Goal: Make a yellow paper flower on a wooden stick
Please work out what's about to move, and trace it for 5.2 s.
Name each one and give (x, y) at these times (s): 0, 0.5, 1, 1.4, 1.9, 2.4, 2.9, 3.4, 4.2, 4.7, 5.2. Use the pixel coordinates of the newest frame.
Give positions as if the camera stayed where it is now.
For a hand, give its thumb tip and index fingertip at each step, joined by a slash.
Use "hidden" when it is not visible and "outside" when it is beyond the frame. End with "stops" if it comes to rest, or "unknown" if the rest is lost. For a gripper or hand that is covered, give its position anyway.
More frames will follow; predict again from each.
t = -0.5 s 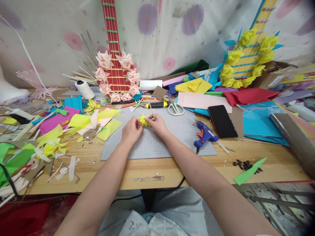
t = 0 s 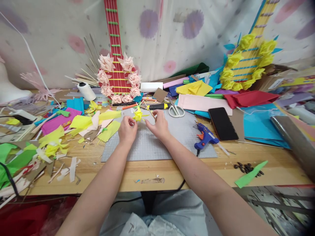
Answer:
yellow paper flower: (138, 115) (139, 116) (137, 116) (137, 115) (137, 115) (135, 115) (131, 116) (139, 118) (140, 119) stops
thin wooden stick: (153, 115) (147, 118) (143, 122) (144, 121) (142, 122) (142, 122) (129, 124) (132, 121) (132, 122) hidden hidden
left hand: (135, 123)/(133, 121) (137, 124)/(134, 121) (137, 118)/(140, 119) (137, 120)/(140, 118) (138, 120)/(140, 119) (135, 118)/(136, 118) (129, 117)/(129, 117) (137, 118)/(133, 115) (140, 120)/(133, 114) (138, 119)/(136, 118) (137, 119)/(136, 120)
right hand: (146, 120)/(150, 115) (148, 121)/(147, 121) (145, 123)/(143, 121) (145, 123)/(142, 120) (145, 125)/(141, 122) (143, 125)/(143, 121) (134, 130)/(136, 132) (141, 124)/(143, 127) (143, 123)/(141, 129) (142, 124)/(140, 131) (140, 123)/(143, 119)

